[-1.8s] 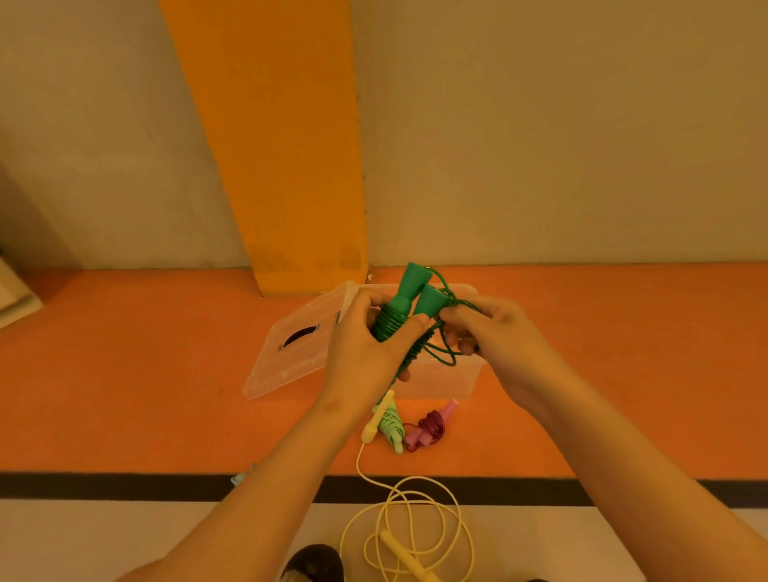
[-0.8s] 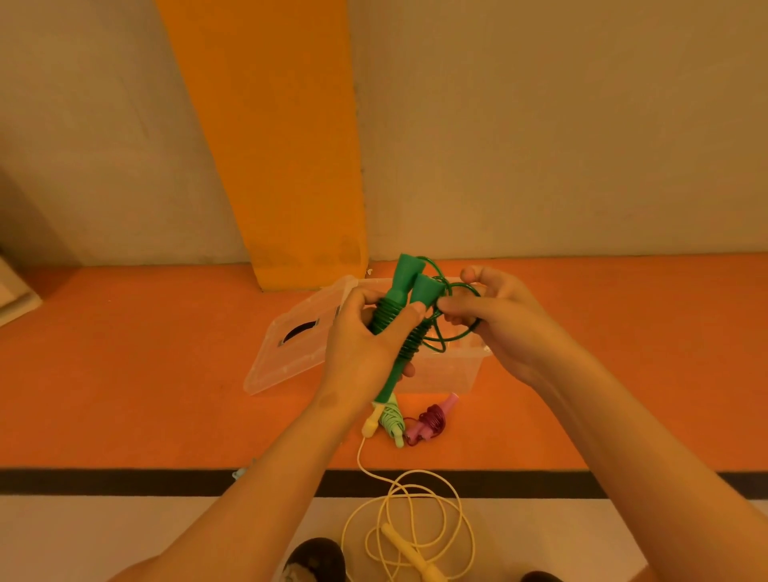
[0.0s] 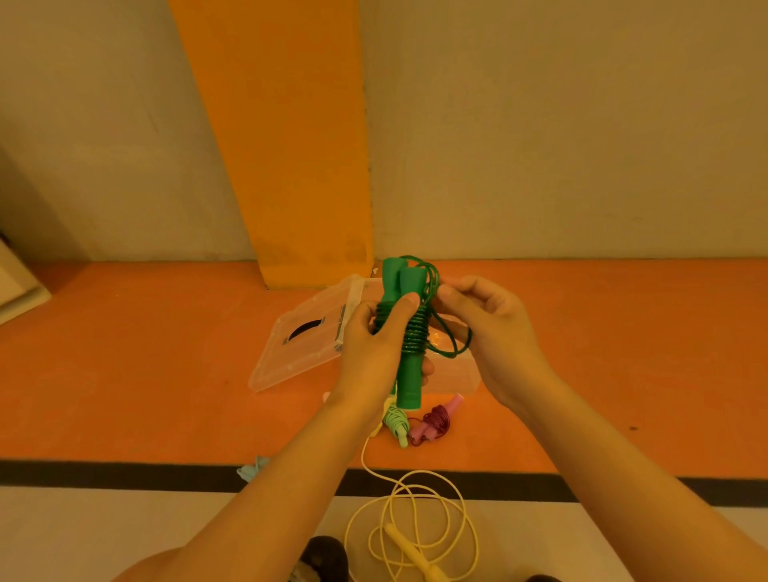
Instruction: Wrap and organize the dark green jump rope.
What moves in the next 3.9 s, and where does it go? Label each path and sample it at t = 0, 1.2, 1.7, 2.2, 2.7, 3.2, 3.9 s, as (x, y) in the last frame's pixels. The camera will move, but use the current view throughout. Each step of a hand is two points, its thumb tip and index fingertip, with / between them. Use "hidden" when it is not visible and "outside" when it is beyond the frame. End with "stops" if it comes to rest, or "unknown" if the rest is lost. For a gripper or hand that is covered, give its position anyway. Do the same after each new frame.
dark green jump rope: (406, 328) (406, 319) (417, 323) (404, 311) (404, 320) (449, 396) (475, 389)
left hand: (414, 294)/(408, 308) (407, 277)/(422, 301) (422, 289)/(422, 304) (407, 276)/(413, 293) (421, 298)/(400, 302) (476, 383)/(449, 374) (512, 404)/(489, 383)
right hand: (437, 290)/(438, 286) (442, 298)/(440, 271) (442, 294)/(439, 288) (437, 304)/(435, 297) (449, 277)/(451, 245) (439, 271)/(436, 298) (478, 280)/(453, 295)

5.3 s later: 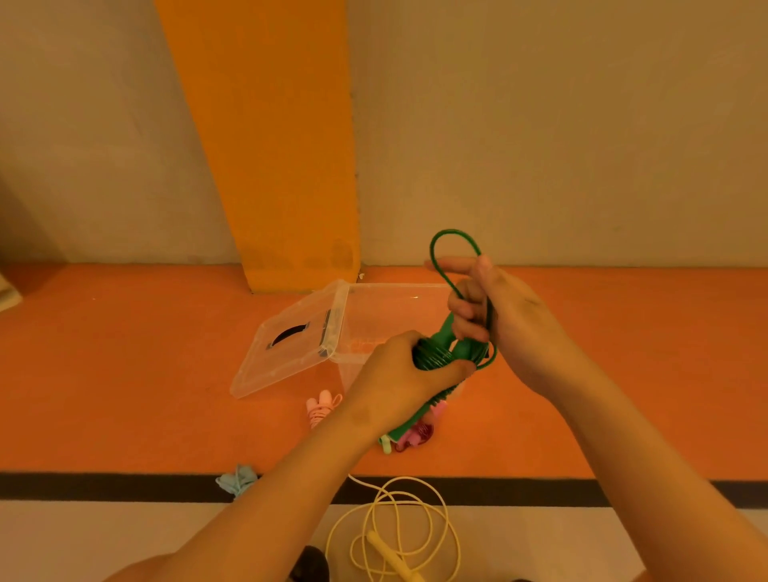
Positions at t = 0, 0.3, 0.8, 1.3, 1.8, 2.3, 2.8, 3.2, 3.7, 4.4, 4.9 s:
dark green jump rope: (437, 367) (444, 359) (426, 343) (433, 345) (428, 340) (426, 347) (426, 373) (413, 366) (417, 376) (412, 373) (420, 370)
left hand: (473, 366)/(446, 358) (469, 378)/(463, 350) (443, 358)/(437, 322) (422, 322)/(443, 331) (430, 328)/(434, 309) (429, 347)/(426, 316) (427, 346)/(446, 342) (426, 370)/(423, 356) (427, 370)/(426, 361) (418, 369)/(424, 358) (429, 351)/(434, 345)
right hand: (472, 250)/(428, 266) (481, 267)/(450, 265) (467, 302)/(452, 289) (463, 311)/(456, 316) (472, 321)/(449, 308) (459, 334)/(448, 322) (438, 329)/(435, 315) (441, 347)/(430, 331) (440, 366)/(429, 355) (441, 355)/(419, 343) (436, 333)/(416, 291)

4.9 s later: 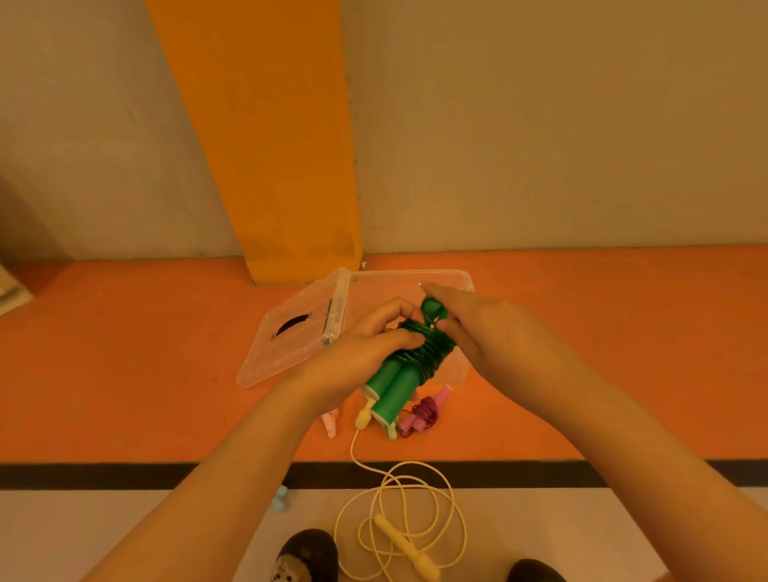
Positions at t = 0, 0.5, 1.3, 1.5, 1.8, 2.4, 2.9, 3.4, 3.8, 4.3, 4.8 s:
dark green jump rope: (416, 354) (411, 357) (426, 362) (431, 363) (433, 361) (428, 370) (416, 362) (424, 366) stops
left hand: (425, 335)/(429, 329) (414, 303)/(419, 332) (433, 353)/(433, 341) (435, 349)/(437, 340) (438, 343)/(432, 324) (428, 351)/(432, 349) (413, 344)/(417, 340) (423, 351)/(429, 346) (420, 348)/(428, 347) (433, 350)/(423, 348) (434, 332)/(426, 333)
right hand: (432, 316)/(411, 274) (421, 329)/(411, 316) (444, 328)/(438, 328) (442, 330)/(437, 337) (436, 324)/(429, 327) (447, 347)/(432, 342) (447, 335)/(454, 340) (471, 333)/(453, 333) (475, 341)/(453, 339) (462, 329)/(437, 306) (477, 307)/(457, 295)

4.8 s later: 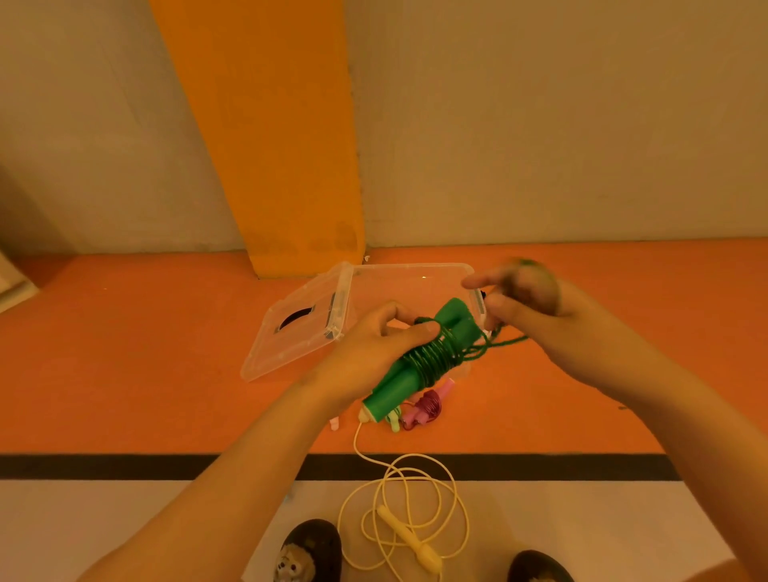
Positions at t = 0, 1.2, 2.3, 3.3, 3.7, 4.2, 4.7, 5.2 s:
dark green jump rope: (430, 354) (437, 354) (429, 332) (420, 326) (421, 334) (416, 319) stops
left hand: (437, 324)/(429, 326) (437, 319)/(451, 345) (436, 313)/(428, 305) (442, 327)/(423, 294) (445, 327)/(427, 303) (434, 315)/(427, 281) (446, 316)/(427, 307) (397, 294)/(397, 310)
right hand: (481, 299)/(461, 286) (445, 293)/(438, 292) (465, 316)/(454, 306) (442, 313)/(434, 300) (442, 304)/(435, 302) (444, 300)/(432, 307) (434, 304)/(416, 306) (446, 283)/(476, 255)

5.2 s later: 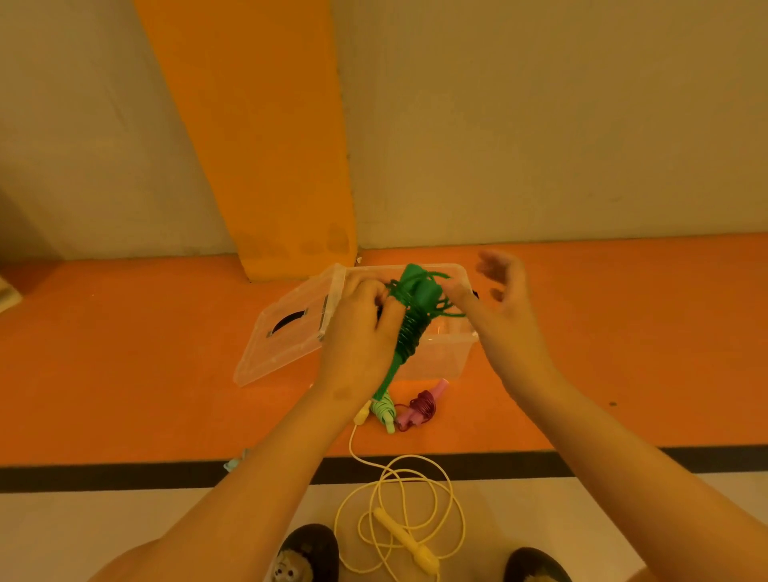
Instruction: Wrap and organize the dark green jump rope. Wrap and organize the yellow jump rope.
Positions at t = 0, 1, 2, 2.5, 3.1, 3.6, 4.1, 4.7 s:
dark green jump rope: (408, 319) (474, 308) (434, 343) (406, 400) stops
yellow jump rope: (400, 508) (400, 508) (400, 508) (400, 508) (400, 508) (392, 496) (384, 467) (373, 356)
left hand: (390, 296)/(390, 312) (406, 285)/(420, 300) (405, 337)/(405, 315) (388, 407)/(383, 387) (369, 438)/(365, 418) (371, 416)/(364, 394) (375, 429)/(373, 419) (377, 321)/(378, 327)
right hand: (438, 284)/(468, 256) (469, 260)/(453, 285) (418, 312)/(428, 326) (402, 409)/(404, 395) (407, 436)/(413, 419) (389, 527)/(399, 523) (395, 472)/(403, 462) (374, 362)/(379, 341)

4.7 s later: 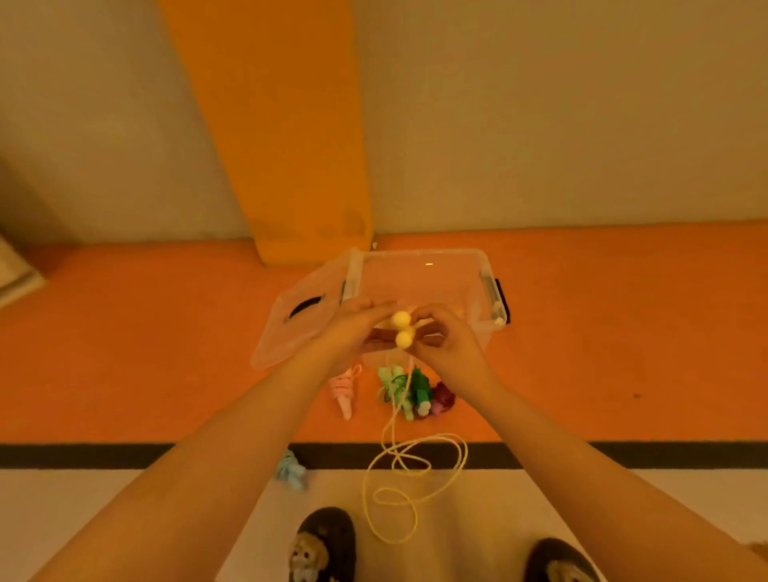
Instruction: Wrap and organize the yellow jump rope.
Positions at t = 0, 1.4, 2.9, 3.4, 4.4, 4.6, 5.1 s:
yellow jump rope: (403, 340) (419, 238) (510, 256) (442, 240) (533, 368) (548, 362) (442, 237)
left hand: (403, 303)/(403, 308) (443, 240)/(428, 205) (503, 292)/(502, 270) (449, 264)/(446, 270) (493, 391)/(474, 401) (500, 400)/(485, 403) (442, 268)/(437, 247)
right hand: (400, 345)/(406, 324) (425, 274)/(437, 244) (476, 230)/(464, 258) (473, 291)/(479, 303) (500, 301)/(507, 296) (514, 266)/(511, 286) (485, 274)/(460, 287)

